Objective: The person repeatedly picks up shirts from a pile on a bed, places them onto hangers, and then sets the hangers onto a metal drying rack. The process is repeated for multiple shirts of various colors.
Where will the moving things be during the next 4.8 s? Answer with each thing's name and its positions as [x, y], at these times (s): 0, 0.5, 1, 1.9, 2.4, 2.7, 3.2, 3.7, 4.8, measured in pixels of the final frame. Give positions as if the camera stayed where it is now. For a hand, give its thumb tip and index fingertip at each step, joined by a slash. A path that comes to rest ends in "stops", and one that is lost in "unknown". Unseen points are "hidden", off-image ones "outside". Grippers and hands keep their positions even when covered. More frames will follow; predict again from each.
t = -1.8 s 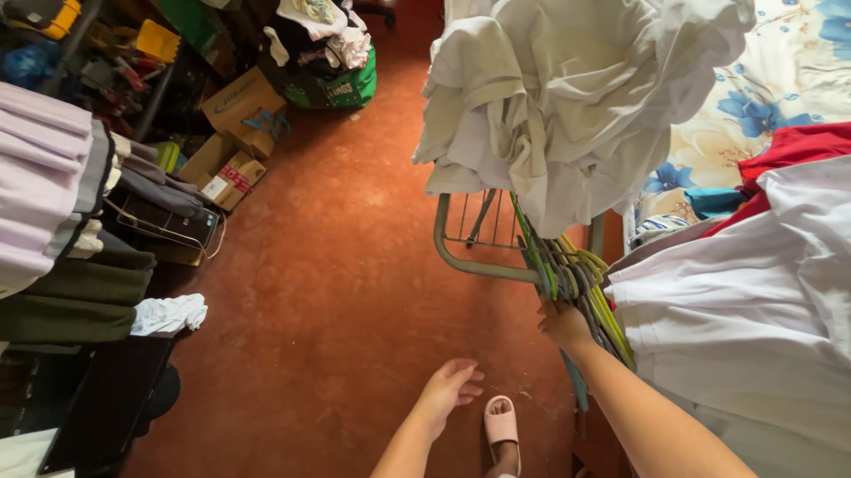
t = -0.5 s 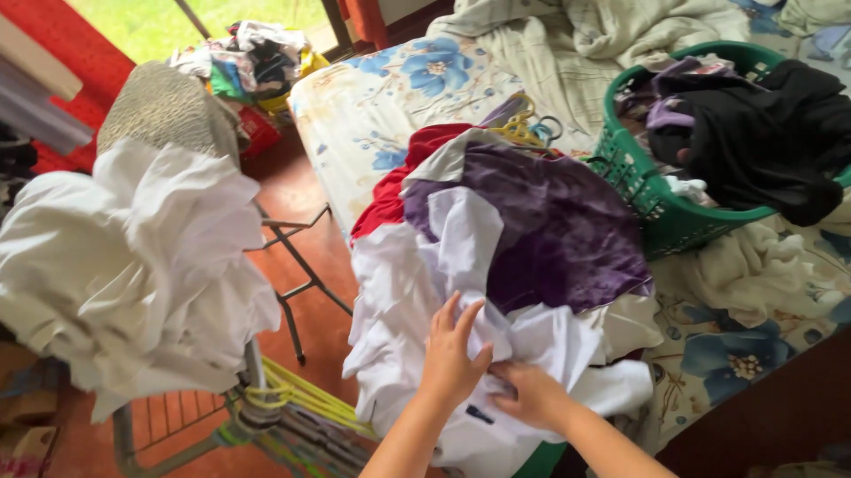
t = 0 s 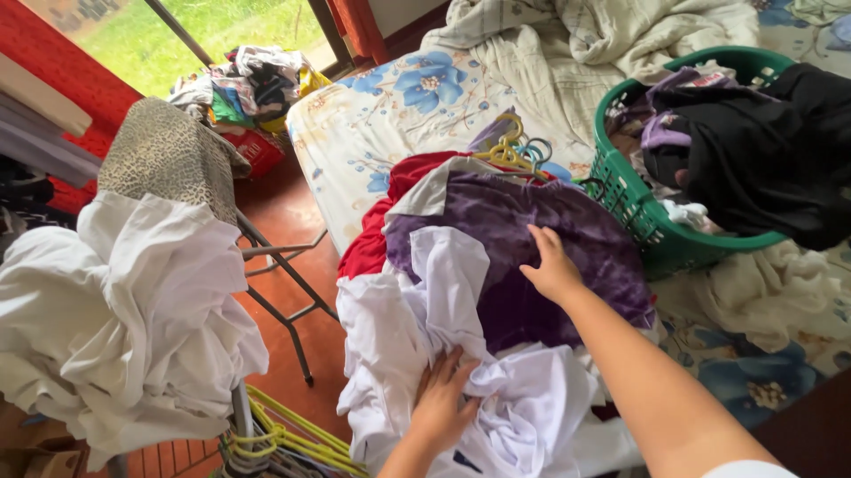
purple velvety shirt: [545, 259] [519, 304] [517, 389] [487, 386] [473, 377] [464, 375] [488, 384] [508, 364] [506, 369]
gray-blue plastic hanger: [585, 190] [567, 267] [547, 354] [496, 391] [501, 389] [489, 397] [508, 380] [443, 379] [371, 408]
left hand: [480, 399]/[477, 363] [477, 362]/[470, 345] [451, 361]/[444, 363] [454, 358]/[446, 365] [410, 351]/[403, 364] [450, 369]/[437, 375] [370, 343]/[368, 360] [470, 411]/[459, 405] [341, 409]/[343, 412]
right hand: [525, 268]/[531, 232] [502, 345]/[497, 347] [570, 354]/[583, 350] [491, 407]/[483, 380] [513, 411]/[500, 384] [496, 416]/[485, 387] [541, 415]/[525, 394] [469, 392]/[458, 379] [559, 371]/[549, 352]

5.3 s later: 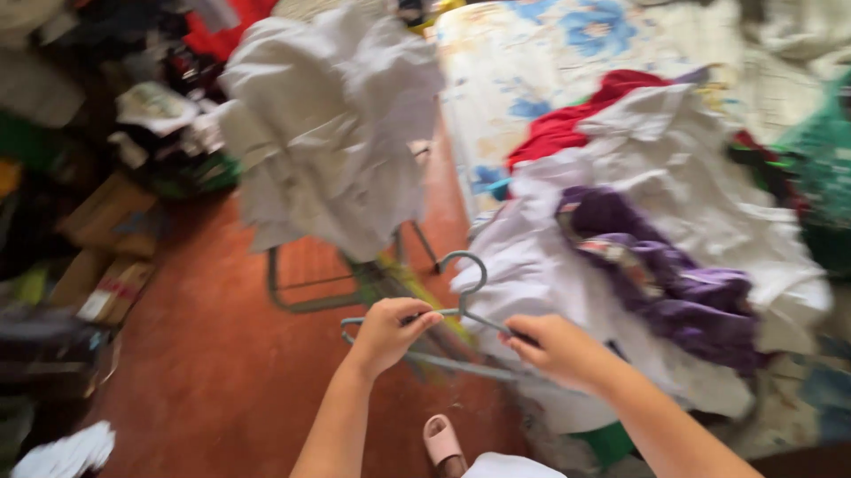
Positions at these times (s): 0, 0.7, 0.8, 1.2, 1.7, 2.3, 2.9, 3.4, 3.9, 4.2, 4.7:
gray-blue plastic hanger: [449, 332] [391, 347] [395, 333] [391, 335] hidden hidden hidden hidden hidden hidden hidden
white T-shirt with yellow neck tape: [698, 199] [698, 199] [698, 199] [698, 199] [698, 199] [698, 199] [689, 184] [689, 242] [674, 257] [662, 261] [641, 257]
black plastic hanger: [758, 162] [758, 162] [758, 162] [758, 162] [758, 162] [758, 162] [758, 162] [717, 209] [681, 242] [688, 249] [724, 276]
left hand: [439, 316]/[435, 320] [299, 445]/[308, 440] [297, 444]/[307, 440] [338, 403]/[348, 396] [468, 339]/[474, 337] [692, 296]/[698, 259] [681, 297]/[681, 279] [633, 247]/[627, 240] [603, 254]/[582, 231] [604, 247]/[598, 230] [553, 227]/[554, 222]
right hand: [508, 344]/[513, 349] [394, 349]/[393, 356] [409, 348]/[406, 349] [419, 367]/[419, 348] [547, 320]/[539, 313] [750, 292]/[757, 283] [718, 212]/[722, 209] [674, 289]/[682, 298] [694, 237]/[680, 218] [684, 259]/[665, 252] [736, 292]/[720, 282]

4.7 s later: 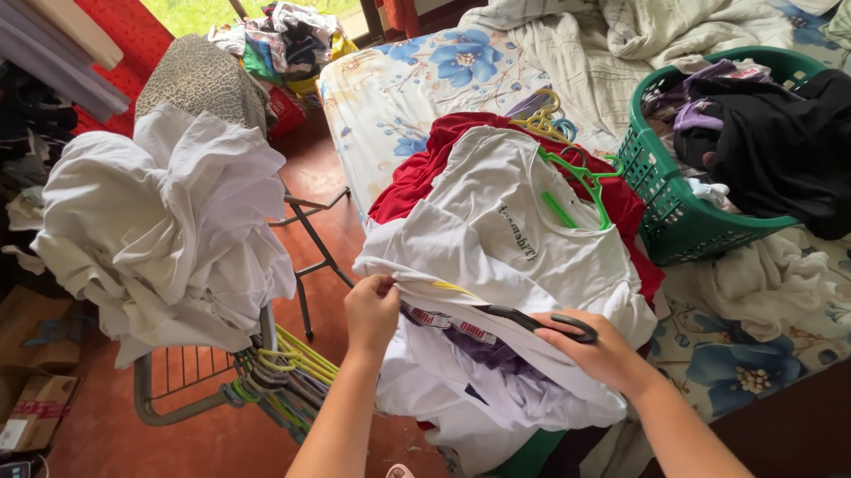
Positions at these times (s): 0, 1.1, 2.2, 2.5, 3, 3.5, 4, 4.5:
white T-shirt with yellow neck tape: [485, 299] [468, 312] [472, 300] stops
black plastic hanger: [525, 320] [487, 302] [376, 364] [368, 371] [329, 397] [304, 421] [293, 430] [260, 466]
bunch of multicolored hangers: [290, 385] [290, 385] [290, 385] [293, 399] [273, 403] [196, 426] stops
left hand: [395, 288]/[396, 282] [451, 351]/[450, 344] [301, 423]/[302, 418] [288, 349]/[267, 345] [266, 392]/[256, 379] [206, 421]/[196, 405] [199, 425]/[186, 402] [224, 441]/[229, 436]
right hand: [539, 334]/[529, 323] [513, 335]/[509, 308] [364, 374]/[360, 359] [369, 383]/[359, 371] [324, 404]/[314, 398] [285, 426]/[286, 424] [270, 441]/[275, 438] [266, 449]/[273, 442]

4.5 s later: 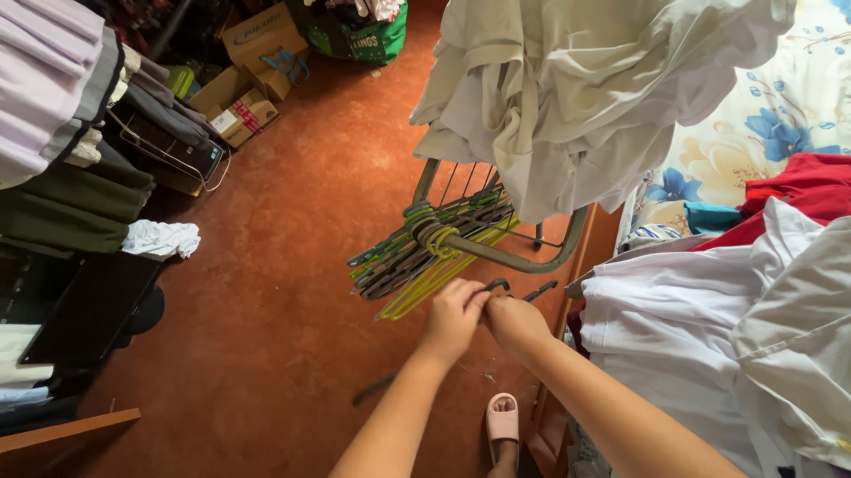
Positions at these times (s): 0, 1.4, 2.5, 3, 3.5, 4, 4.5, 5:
black plastic hanger: [472, 325] [411, 291] stops
white T-shirt with black lettering: outside outside outside outside outside outside outside [830, 331]
bright green plastic hanger: outside outside outside outside outside [716, 343] [707, 425] [480, 335]
left hand: [488, 292]/[488, 289] [610, 328]/[608, 334] outside outside outside [812, 229]/[820, 243] [708, 315]/[713, 338] [454, 277]/[458, 282]
right hand: [489, 317]/[498, 317] [823, 405]/[808, 375] outside outside outside outside [820, 392]/[844, 352] [766, 402]/[802, 366]

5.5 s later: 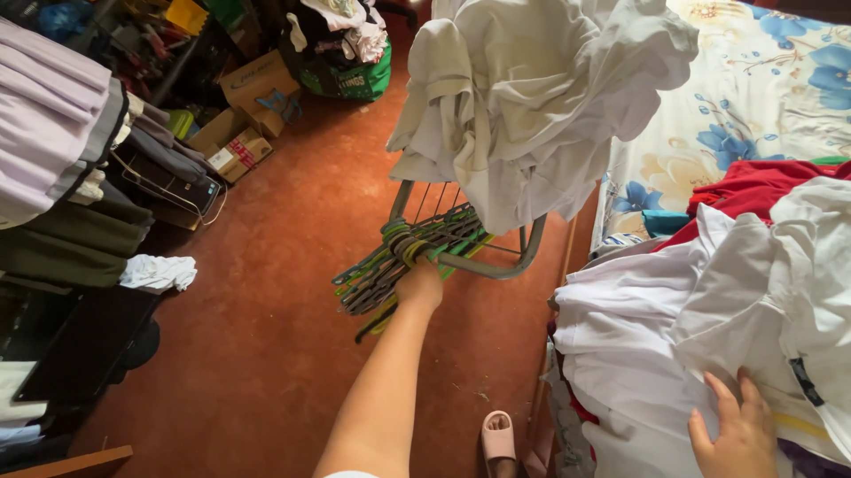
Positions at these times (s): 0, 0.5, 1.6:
bright green plastic hanger: [432, 266] [440, 271] [587, 306]
left hand: [436, 262]/[425, 267] [422, 262]/[433, 284] [840, 456]/[845, 431]
right hand: [696, 413]/[712, 375] [699, 415]/[710, 376] outside

